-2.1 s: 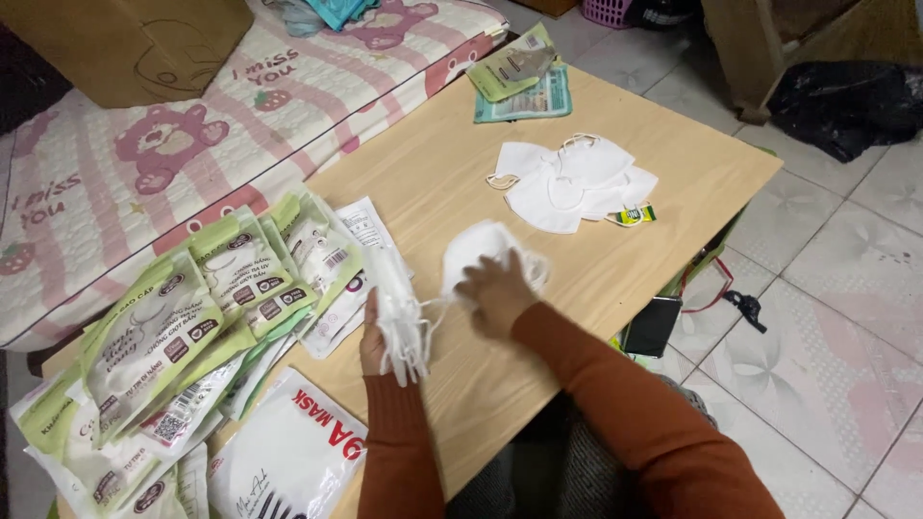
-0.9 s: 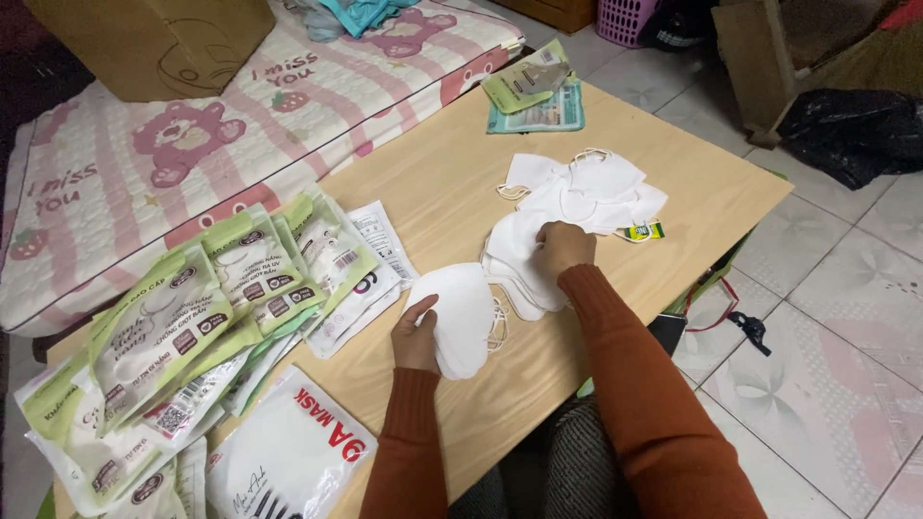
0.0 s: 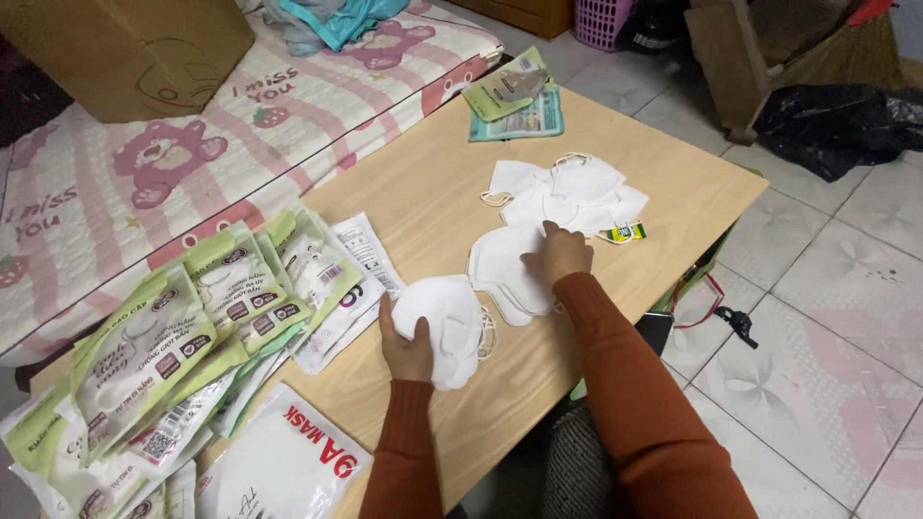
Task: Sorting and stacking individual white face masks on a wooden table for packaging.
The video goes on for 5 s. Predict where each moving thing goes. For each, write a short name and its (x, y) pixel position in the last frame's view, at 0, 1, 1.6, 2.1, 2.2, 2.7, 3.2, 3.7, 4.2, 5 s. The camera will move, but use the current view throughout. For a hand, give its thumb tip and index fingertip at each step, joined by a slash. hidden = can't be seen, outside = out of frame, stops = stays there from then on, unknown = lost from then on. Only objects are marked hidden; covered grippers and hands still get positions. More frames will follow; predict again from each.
stack of white face masks: (441, 329) (452, 337) (450, 331) (449, 332) (447, 332) (450, 334) (448, 340) (453, 334) (454, 344) (437, 304)
white face mask: (511, 261) (448, 312) (448, 307) (444, 318) (443, 319) (447, 322) hidden hidden hidden hidden
white face mask: hidden hidden hidden hidden hidden (506, 262) (454, 308) (454, 325) hidden hidden
white face mask: hidden hidden hidden hidden hidden hidden (512, 253) (507, 263) (458, 272) hidden
left hand: (421, 321)/(381, 297) (421, 314)/(425, 312) (419, 308)/(428, 315) (404, 306)/(394, 291) (423, 315)/(401, 289) (422, 320)/(423, 304) (422, 305)/(422, 304) (425, 320)/(419, 301) (407, 299)/(420, 301) (380, 296)/(402, 288)
right hand: (528, 258)/(547, 227) (465, 284)/(465, 265) (476, 268)/(472, 260) (468, 281)/(466, 275) (455, 294)/(454, 285) (534, 259)/(536, 246) (469, 289)/(471, 284) (533, 262)/(540, 249) (484, 265)/(491, 257) (465, 314)/(462, 295)

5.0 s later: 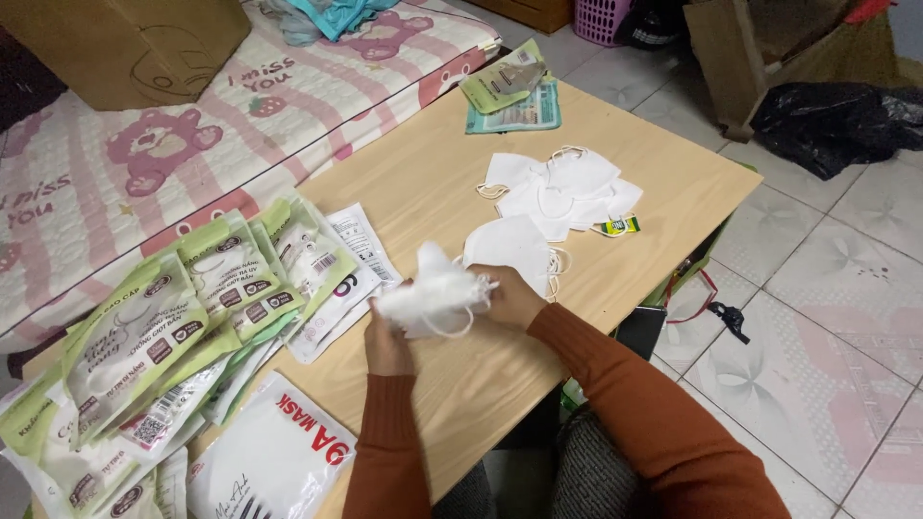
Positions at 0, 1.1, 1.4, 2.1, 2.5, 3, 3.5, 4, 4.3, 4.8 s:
stack of white face masks: (433, 296) (425, 295) (420, 293) (423, 294) (422, 287) (428, 304) (392, 307) stops
left hand: (376, 287)/(398, 279) (385, 312)/(397, 285) (385, 319)/(387, 296) (407, 314)/(394, 285) (420, 309)/(399, 286) (441, 318)/(432, 304) (370, 301)/(388, 278) (381, 303)/(400, 277) (376, 303)/(393, 279) (375, 303)/(391, 276)
right hand: (461, 306)/(459, 287) (431, 320)/(438, 253) (440, 330)/(446, 246) (424, 328)/(434, 243) (431, 314)/(439, 238) (436, 321)/(428, 249) (457, 280)/(447, 258) (433, 306)/(423, 293) (442, 301)/(430, 296) (433, 313)/(428, 292)

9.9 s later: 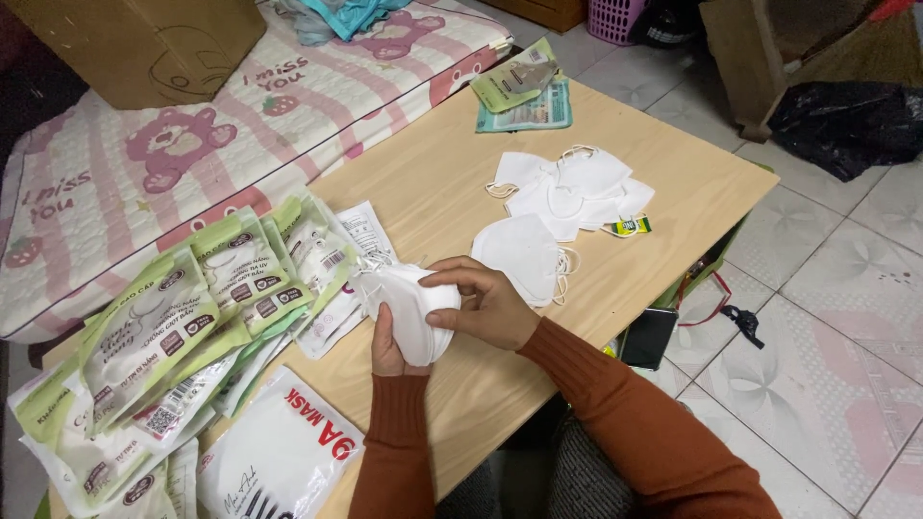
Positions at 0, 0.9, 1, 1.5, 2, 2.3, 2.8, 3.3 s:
stack of white face masks: (415, 310) (417, 310) (417, 310) (438, 305) (424, 295) (431, 294) (436, 320) (443, 314)
small pile of white face masks: (516, 255) (516, 255) (516, 255) (516, 255) (516, 255) (516, 255) (517, 259) (531, 232)
left hand: (382, 301)/(407, 275) (384, 300)/(406, 274) (386, 300)/(405, 272) (448, 335)/(445, 314) (450, 312)/(434, 295) (451, 315)/(434, 296) (441, 338)/(420, 303) (448, 333)/(427, 291)
right hand: (429, 317)/(424, 283) (436, 306)/(427, 278) (439, 303)/(428, 270) (470, 310)/(462, 292) (472, 299)/(463, 278) (465, 301)/(467, 286) (511, 263)/(537, 226) (538, 270)/(526, 236)

